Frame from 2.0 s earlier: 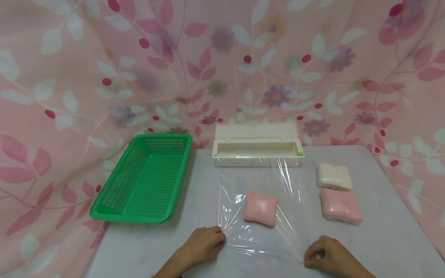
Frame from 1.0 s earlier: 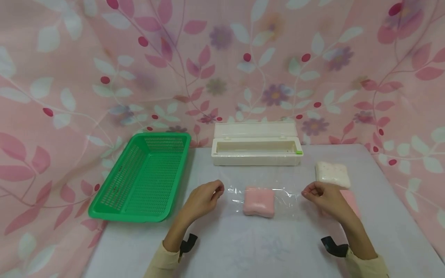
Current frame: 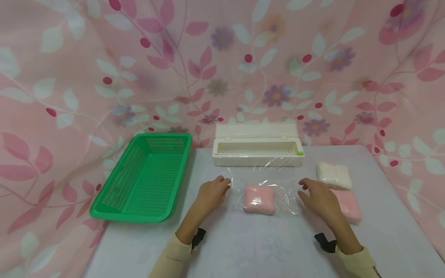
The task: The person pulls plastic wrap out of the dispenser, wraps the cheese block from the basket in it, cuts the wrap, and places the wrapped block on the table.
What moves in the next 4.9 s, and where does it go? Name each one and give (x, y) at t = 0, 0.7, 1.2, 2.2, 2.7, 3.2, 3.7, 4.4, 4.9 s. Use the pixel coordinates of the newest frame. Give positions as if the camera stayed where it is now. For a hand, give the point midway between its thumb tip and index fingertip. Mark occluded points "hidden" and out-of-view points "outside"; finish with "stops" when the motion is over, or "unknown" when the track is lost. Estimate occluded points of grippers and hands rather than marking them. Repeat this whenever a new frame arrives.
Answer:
pink cheese block: (259, 199) (260, 198) (261, 189) (259, 172) stops
clear plastic wrap sheet: (262, 193) (261, 191) (261, 184) (260, 170) (266, 172) stops
green slide cutter tab: (300, 154) (300, 154) (300, 154) (300, 154) (300, 154) (300, 154) (301, 152) (300, 153) (288, 152)
left hand: (228, 189) (248, 208) (246, 192) (246, 166) (257, 166) (284, 154) (298, 152) (298, 153) (287, 153)
right hand: (297, 192) (267, 205) (270, 188) (270, 167) (290, 156) (297, 152) stops

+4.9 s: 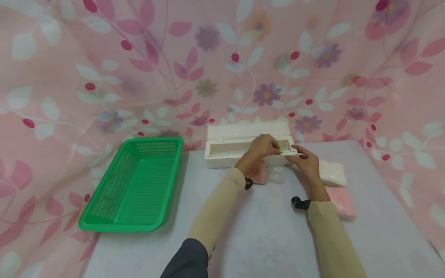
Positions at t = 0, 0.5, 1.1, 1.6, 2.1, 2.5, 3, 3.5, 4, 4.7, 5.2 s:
pink cheese block: (254, 172) (254, 172) (254, 172) (254, 172) (254, 172) (254, 172) (252, 172) (251, 178) (252, 199) (252, 208) (252, 208)
clear plastic wrap sheet: (258, 172) (258, 172) (258, 172) (252, 170) (251, 171) (251, 172) (250, 173) (249, 179) (251, 203) (251, 213) (251, 212)
green slide cutter tab: (280, 151) (247, 153) (208, 155) stops
right hand: (290, 151) (289, 151) (288, 152) (288, 155) (287, 158) (281, 166) (267, 173) (267, 182) (262, 212) (257, 232) (259, 237)

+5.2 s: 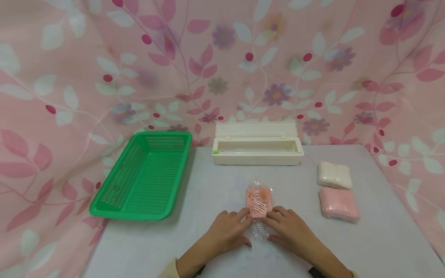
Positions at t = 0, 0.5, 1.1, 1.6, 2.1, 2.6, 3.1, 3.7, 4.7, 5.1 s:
left hand: (250, 234) (253, 235) (252, 225) (248, 212) (254, 206) (262, 214) (260, 215) (259, 217) (245, 207) (251, 212)
right hand: (264, 232) (265, 229) (266, 219) (267, 210) (268, 209) (266, 206) (266, 211) (269, 211) (284, 193) (283, 196)

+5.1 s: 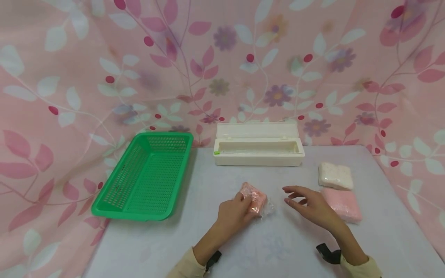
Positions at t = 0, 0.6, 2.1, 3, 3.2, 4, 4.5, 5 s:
left hand: (252, 212) (246, 209) (250, 219) (248, 204) (252, 201) (250, 211) (247, 214) (247, 203)
right hand: (284, 197) (283, 199) (258, 213) (260, 206) (257, 201) (259, 209) (261, 215) (263, 204)

